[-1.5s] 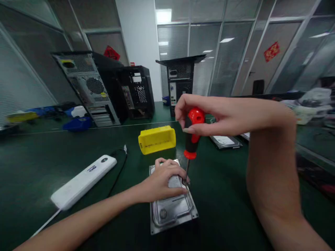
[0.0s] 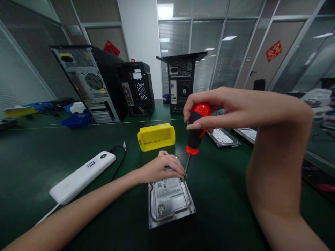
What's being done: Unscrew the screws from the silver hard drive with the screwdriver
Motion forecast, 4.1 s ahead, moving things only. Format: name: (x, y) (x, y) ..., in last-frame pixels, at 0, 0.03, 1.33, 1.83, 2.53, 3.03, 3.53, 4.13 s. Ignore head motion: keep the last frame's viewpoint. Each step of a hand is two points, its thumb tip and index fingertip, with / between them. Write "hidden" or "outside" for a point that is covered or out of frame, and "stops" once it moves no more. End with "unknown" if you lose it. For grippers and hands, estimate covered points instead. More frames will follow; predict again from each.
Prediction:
small metal screw: (185, 177) (185, 177) (184, 178) (184, 177) (183, 176) (183, 176) (184, 179) (190, 182)
right hand: (192, 129)/(186, 124) (193, 129)/(186, 123) (194, 127)/(188, 121) (198, 129)/(192, 123) (195, 130)/(188, 124) (198, 132)/(190, 126) (197, 137)/(190, 131) (197, 134)/(188, 129)

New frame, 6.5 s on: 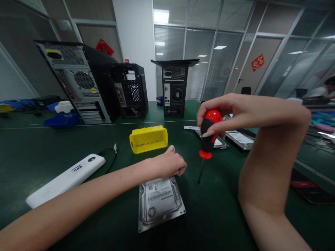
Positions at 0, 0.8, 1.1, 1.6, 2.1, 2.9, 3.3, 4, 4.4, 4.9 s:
red and black screwdriver: (207, 143) (208, 141) (207, 143) (195, 138) (194, 136) (191, 134) (188, 139) (187, 140) (186, 140) (183, 140)
small metal screw: hidden (180, 170) (176, 171) (177, 180) (179, 177) (178, 176) (178, 180) stops
left hand: (178, 171)/(179, 177) (180, 169)/(180, 168) (177, 172)/(182, 171) (178, 187)/(176, 183) (180, 181)/(178, 177) (180, 179)/(180, 178) (181, 185)/(179, 182) (181, 185)/(181, 183) (181, 185)/(181, 182) (178, 180)/(181, 178)
right hand: (205, 136)/(200, 129) (207, 135)/(201, 128) (205, 138)/(199, 129) (199, 128)/(191, 120) (195, 127)/(188, 121) (193, 124)/(185, 117) (186, 130)/(180, 122) (182, 132)/(177, 123) (182, 133)/(177, 124) (172, 136)/(179, 125)

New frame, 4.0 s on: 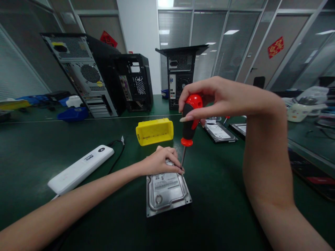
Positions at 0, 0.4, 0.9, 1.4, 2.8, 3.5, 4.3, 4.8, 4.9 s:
left hand: (183, 174)/(184, 172) (184, 174)/(184, 172) (181, 170)/(184, 168) (179, 174)/(183, 171) (180, 154)/(181, 170) (181, 156)/(182, 172) stops
right hand: (184, 122)/(180, 114) (183, 123)/(180, 115) (174, 126)/(181, 116) (183, 120)/(186, 111) (180, 122)/(181, 116) (179, 120)/(181, 114) stops

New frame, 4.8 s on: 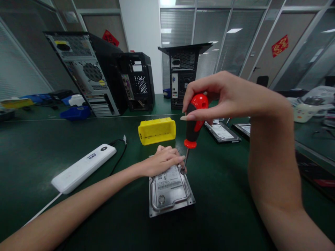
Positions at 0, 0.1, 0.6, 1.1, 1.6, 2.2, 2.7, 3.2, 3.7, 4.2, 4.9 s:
red and black screwdriver: (193, 132) (192, 131) (192, 132) (193, 132) (192, 132) (192, 132) (192, 133) (191, 133) (188, 133) (187, 135) (193, 135)
left hand: (185, 157)/(186, 173) (185, 157)/(186, 173) (186, 157)/(186, 172) (185, 157)/(186, 172) (181, 170)/(186, 174) (181, 172)/(187, 173) (187, 173)/(188, 170) stops
right hand: (186, 122)/(186, 114) (187, 121)/(186, 113) (185, 123)/(185, 115) (187, 122)/(187, 115) (185, 123)/(182, 119) (186, 122)/(183, 119) (185, 123)/(182, 119) (185, 125)/(182, 120) (181, 128)/(176, 116) (175, 122)/(180, 120) (180, 122)/(186, 125)

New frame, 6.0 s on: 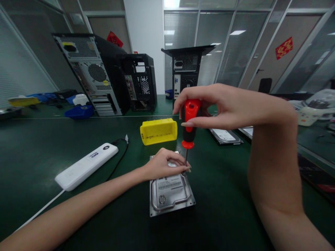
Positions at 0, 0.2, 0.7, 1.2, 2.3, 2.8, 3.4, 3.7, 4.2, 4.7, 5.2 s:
red and black screwdriver: (189, 132) (188, 132) (190, 129) (188, 134) (193, 136) (190, 135) (193, 134) (194, 134) (196, 137) (199, 137) (196, 138)
left hand: (189, 171)/(190, 170) (190, 171)/(191, 171) (192, 177)/(188, 175) (192, 177)/(190, 175) (187, 174)/(187, 173) (187, 173)/(187, 173) (181, 171)/(190, 174) (183, 171)/(191, 175) (181, 172)/(190, 177) stops
right hand: (187, 126)/(174, 115) (179, 127)/(178, 118) (183, 121)/(178, 111) (181, 130)/(175, 115) (187, 134)/(184, 117) (182, 132)/(182, 118) (189, 129)/(180, 112) (184, 128)/(187, 117) (186, 135)/(177, 116) (186, 123)/(190, 129) (190, 108)/(178, 119)

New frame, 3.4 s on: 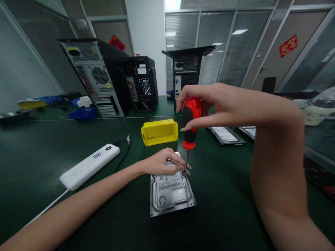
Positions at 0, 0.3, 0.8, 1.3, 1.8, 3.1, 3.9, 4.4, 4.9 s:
right hand: (185, 128)/(178, 112) (181, 128)/(185, 116) (182, 134)/(174, 116) (182, 123)/(187, 128) (186, 108)/(176, 119) (173, 114)/(184, 114) (181, 116)/(179, 121) (177, 117)/(180, 123) (189, 122)/(175, 119)

